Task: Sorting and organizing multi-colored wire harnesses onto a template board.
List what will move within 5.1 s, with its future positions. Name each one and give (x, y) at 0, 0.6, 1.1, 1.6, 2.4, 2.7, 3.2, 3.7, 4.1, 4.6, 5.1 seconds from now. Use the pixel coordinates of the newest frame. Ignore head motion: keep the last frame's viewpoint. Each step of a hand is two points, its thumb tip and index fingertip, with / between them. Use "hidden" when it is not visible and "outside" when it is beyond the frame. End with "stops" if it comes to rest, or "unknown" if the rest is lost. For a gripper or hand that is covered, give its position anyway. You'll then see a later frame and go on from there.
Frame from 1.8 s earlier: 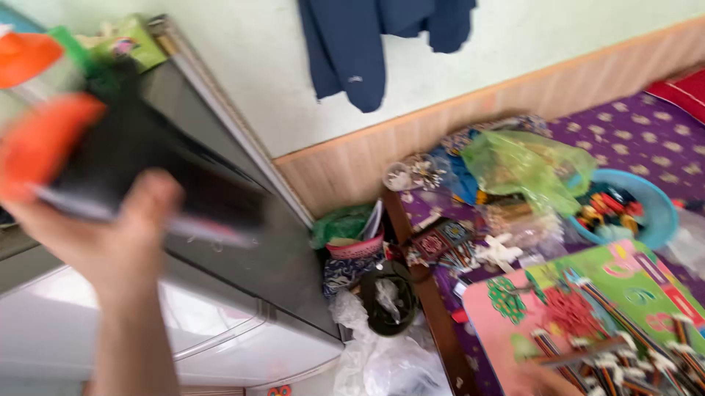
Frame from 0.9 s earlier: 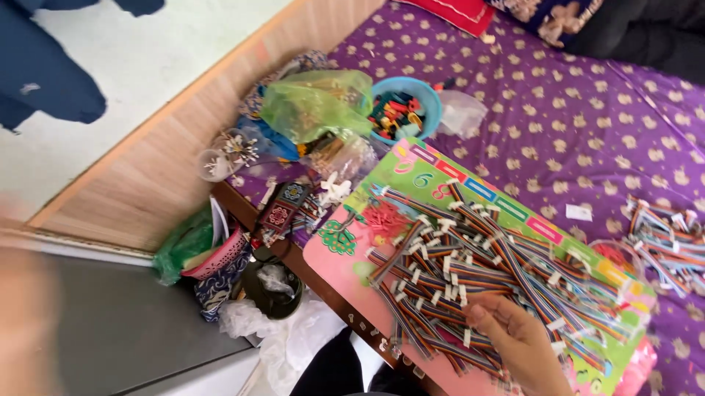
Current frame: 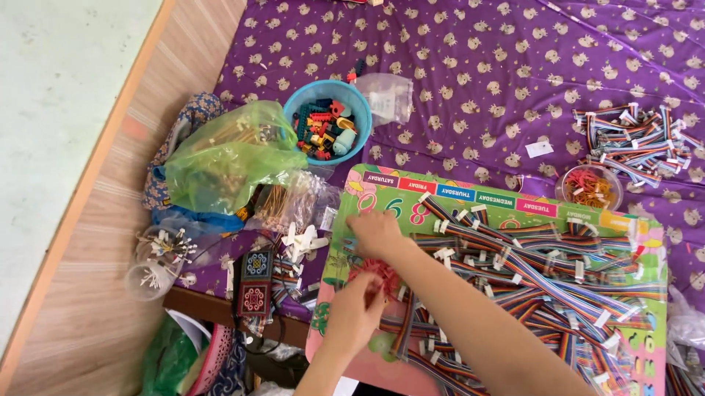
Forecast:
left hand: (382, 293)/(385, 288) (371, 292)/(373, 290) (453, 317)/(457, 317) outside/(616, 377) outside/(627, 374) outside/(617, 372) outside/(619, 392) outside/(589, 375) (597, 383)/(593, 384) (585, 311)/(589, 308) (631, 343)/(652, 340)
right hand: (358, 249)/(356, 231) (394, 243)/(380, 236) (544, 302)/(529, 291) (596, 369)/(562, 355) (582, 369)/(566, 362) (608, 383)/(599, 343) (588, 389)/outside (561, 378)/(540, 369) outside outside outside

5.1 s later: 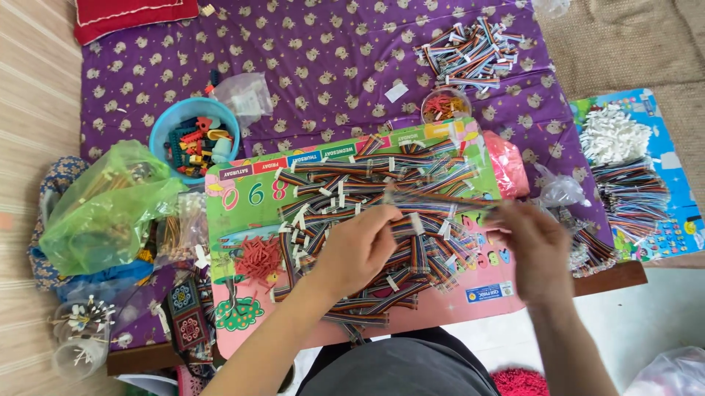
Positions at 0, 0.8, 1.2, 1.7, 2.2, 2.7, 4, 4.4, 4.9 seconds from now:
rainbow wire harness: (443, 200) (302, 293) (202, 247) (204, 225) stops
rainbow wire harness: (399, 228) (326, 293) (221, 246) (254, 228) (233, 234) (288, 292) (285, 299) (289, 267) (257, 230)
rainbow wire harness: hidden hidden hidden (298, 216) (270, 209) (304, 268) (291, 289) (286, 263) (218, 218)
left hand: (389, 231)/(399, 222) (359, 289)/(359, 269) (242, 234)/(240, 236) (251, 235)/(257, 224) (262, 228)/(266, 211) (304, 286)/(314, 258) (308, 293)/(315, 274) (301, 260)/(306, 250) (263, 238)/(262, 232)
right hand: (502, 208)/(489, 210) (362, 279)/(351, 282) (325, 222)/(323, 217) (310, 225)/(303, 215) (326, 208)/(310, 199) (328, 259)/(328, 255) (330, 286)/(320, 286) (341, 274)/(331, 269) (392, 218)/(384, 209)

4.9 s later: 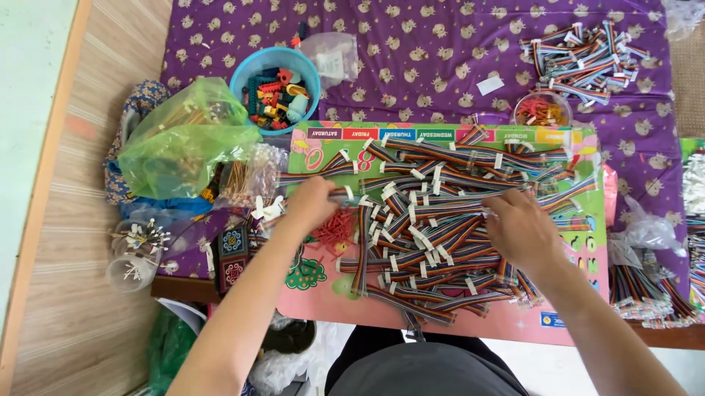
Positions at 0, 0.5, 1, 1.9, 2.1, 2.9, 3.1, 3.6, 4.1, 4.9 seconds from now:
rainbow wire harness: (336, 196) (346, 199) (417, 279) (402, 274) (400, 278) (396, 267) (379, 244) (329, 163) (319, 201) (345, 231)
rainbow wire harness: (452, 208) (548, 244) (443, 257) (386, 250) (410, 262) (407, 260) (387, 240) (320, 160) (312, 176) (312, 176)
rainbow wire harness: hidden hidden hidden hidden hidden hidden hidden (442, 153) (433, 125) (390, 221)
left hand: (341, 206)/(340, 199) (349, 210)/(343, 200) (428, 265)/(449, 259) (441, 271)/(447, 247) (439, 279)/(443, 253) (426, 268)/(433, 248) (401, 249)/(403, 234) (343, 165)/(327, 153) (320, 210)/(315, 205) (378, 234)/(384, 220)
right hand: (491, 218)/(483, 207) (595, 212)/(572, 207) (446, 245)/(432, 238) (445, 259)/(428, 258) (446, 263)/(430, 266) (437, 267)/(423, 263) (409, 245)/(400, 246) (390, 151)/(384, 128) (421, 115)/(406, 107) (415, 227)/(409, 209)

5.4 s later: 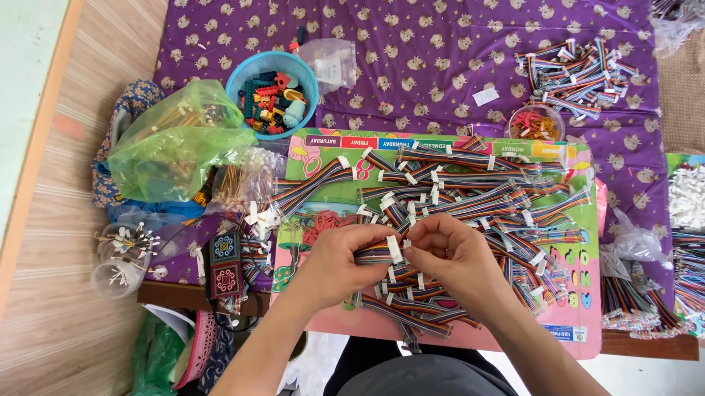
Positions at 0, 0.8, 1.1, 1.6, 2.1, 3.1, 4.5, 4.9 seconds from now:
rainbow wire harness: (371, 253) (378, 266) (369, 267) (368, 259) (369, 255) (313, 212) (370, 249) (367, 256)
rainbow wire harness: (401, 244) (388, 249) (388, 251) (392, 241) (380, 247) (311, 175) stops
rainbow wire harness: hidden hidden hidden hidden hidden (426, 154) (371, 287) (394, 239)
left hand: (384, 266)/(400, 236) (387, 261)/(395, 241) (397, 261)/(404, 242) (401, 286)/(398, 220) (394, 256)/(398, 233) (315, 218)/(315, 211) (399, 248)/(404, 221) (400, 255)/(398, 228)
right hand: (404, 253)/(405, 239) (407, 250)/(395, 245) (409, 250)/(393, 248) (418, 246)/(407, 242) (403, 253)/(389, 249) (369, 159)/(368, 149) (403, 230)/(394, 240) (408, 239)/(393, 233)

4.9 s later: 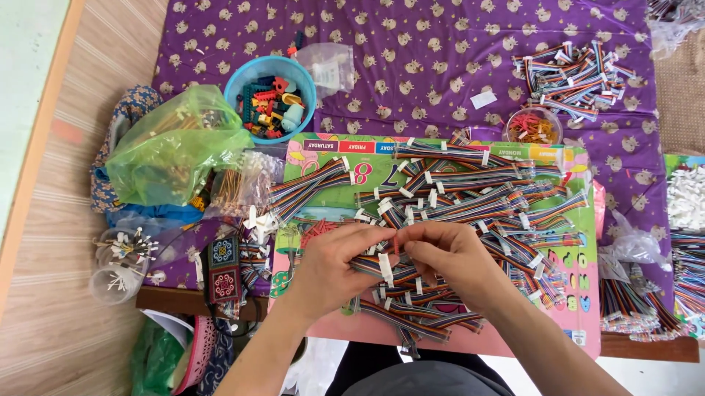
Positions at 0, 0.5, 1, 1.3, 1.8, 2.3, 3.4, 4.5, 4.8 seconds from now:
rainbow wire harness: (365, 265) (371, 267) (378, 275) (390, 286) (385, 303) (367, 283) (370, 282) (327, 173) (315, 193)
rainbow wire harness: (391, 247) (382, 250) (335, 232) (340, 231) (369, 312) (392, 277) (378, 264) (317, 169) (308, 180)
left hand: (397, 264)/(395, 237) (391, 249)/(397, 240) (387, 258)/(396, 247) (389, 266)/(394, 257) (372, 261)/(403, 258) (401, 275)/(400, 246) (403, 311)/(403, 246) (340, 173)/(343, 168) (323, 201)/(321, 191)
right hand: (405, 247)/(390, 241) (402, 252)/(399, 237) (401, 247)/(396, 227) (404, 250)/(398, 237) (407, 264)/(395, 267) (402, 261)/(394, 262) (407, 264)/(393, 260) (485, 156)/(488, 145) (480, 158)/(482, 153)

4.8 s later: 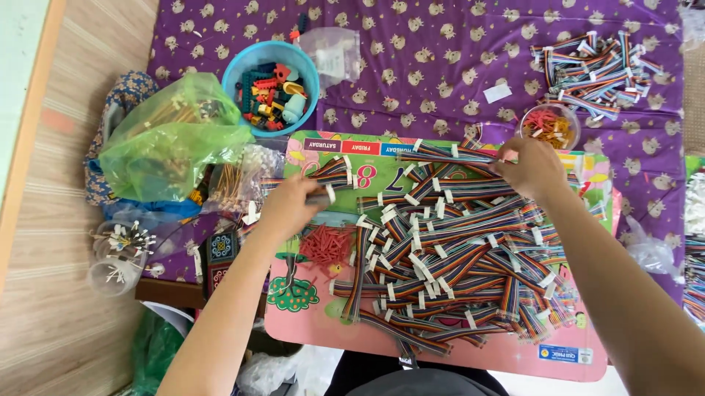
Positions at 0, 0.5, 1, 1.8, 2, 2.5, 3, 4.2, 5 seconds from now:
rainbow wire harness: (316, 198) (322, 217) (376, 325) (368, 304) (370, 304) (362, 316) (364, 302) (328, 170) (287, 236)
rainbow wire harness: (454, 157) (479, 186) (405, 289) (383, 288) (332, 265) (385, 298) (376, 297) (321, 164) (303, 180)
left hand: (325, 206)/(322, 195) (330, 228)/(322, 225) (398, 288)/(417, 286) (390, 305)/(409, 282) (386, 299)/(407, 277) (407, 318)/(408, 288) (391, 310)/(404, 282) (350, 178)/(344, 150) (304, 242)/(309, 226)
right hand: (494, 164)/(497, 159) (518, 174)/(524, 168) (405, 264)/(387, 267) (415, 301)/(427, 234) (417, 288)/(405, 284) (412, 292)/(394, 289) (402, 303)/(383, 297) (422, 154)/(425, 129) (457, 168)/(452, 157)

